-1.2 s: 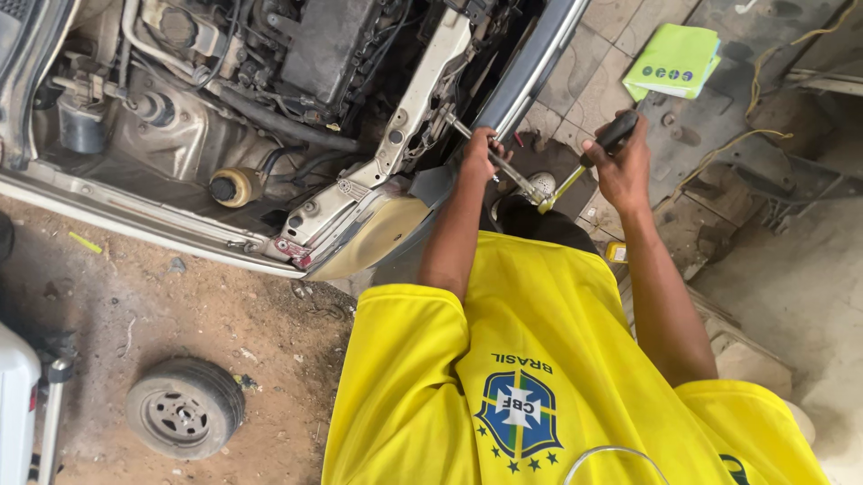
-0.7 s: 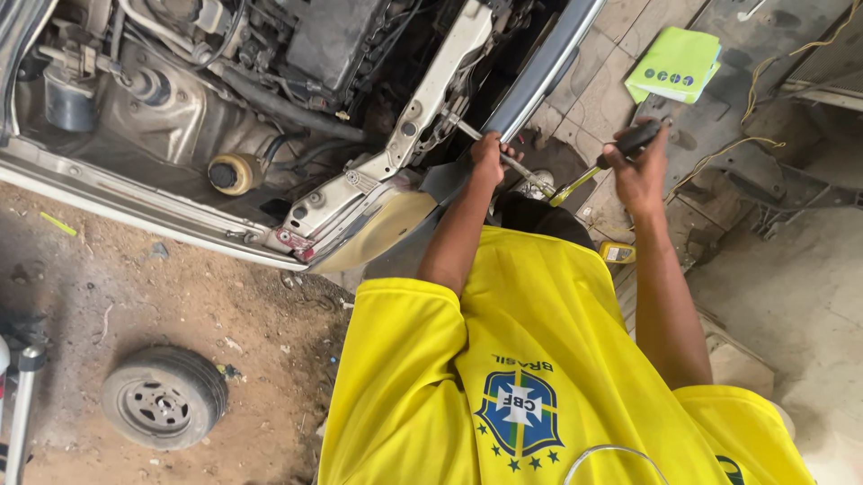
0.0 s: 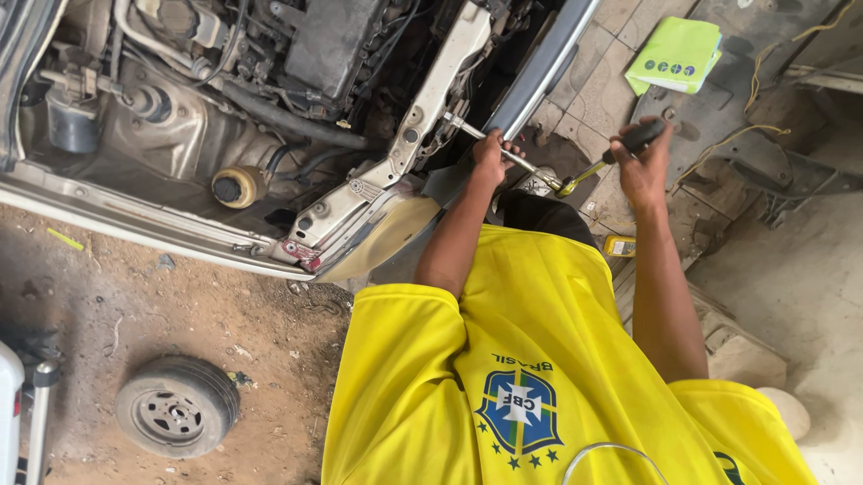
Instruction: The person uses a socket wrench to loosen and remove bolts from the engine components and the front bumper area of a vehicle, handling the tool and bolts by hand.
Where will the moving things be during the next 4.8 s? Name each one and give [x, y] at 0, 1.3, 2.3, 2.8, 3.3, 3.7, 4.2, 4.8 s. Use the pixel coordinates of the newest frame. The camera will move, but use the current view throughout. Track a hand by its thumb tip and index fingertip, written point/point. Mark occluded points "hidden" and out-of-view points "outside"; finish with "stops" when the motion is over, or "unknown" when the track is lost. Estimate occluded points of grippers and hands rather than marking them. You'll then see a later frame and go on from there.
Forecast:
left hand: [501, 127]/[500, 139] [488, 129]/[485, 138] [487, 126]/[482, 136] [483, 131]/[478, 140] [485, 126]/[478, 135] [475, 129]/[473, 133] [480, 121]/[474, 128] [483, 120]/[478, 129]
right hand: [614, 143]/[642, 122] [608, 125]/[623, 119] [566, 239]/[570, 231] [613, 106]/[625, 101] [566, 233]/[588, 217] [598, 116]/[618, 110] [580, 207]/[599, 178] [556, 220]/[575, 208]

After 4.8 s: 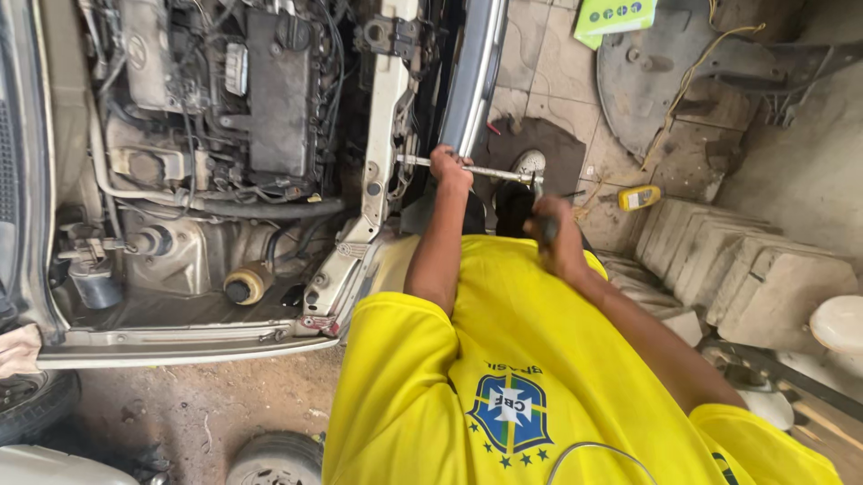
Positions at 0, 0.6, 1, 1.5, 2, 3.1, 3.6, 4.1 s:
ratchet socket wrench with extension bar: [534, 179] [540, 186] [542, 182] [543, 179] [544, 155] [541, 172] stops
left hand: [448, 144]/[446, 153] [455, 141]/[459, 146] [458, 134]/[459, 141] [457, 143]/[460, 147] [470, 129]/[473, 138] [473, 138]/[467, 148] stops
right hand: [534, 215]/[546, 198] [564, 182]/[582, 161] [559, 158]/[576, 137] [559, 140]/[573, 119] [562, 108]/[572, 92] [571, 84]/[579, 74] [547, 226]/[556, 212] [570, 121]/[586, 103]

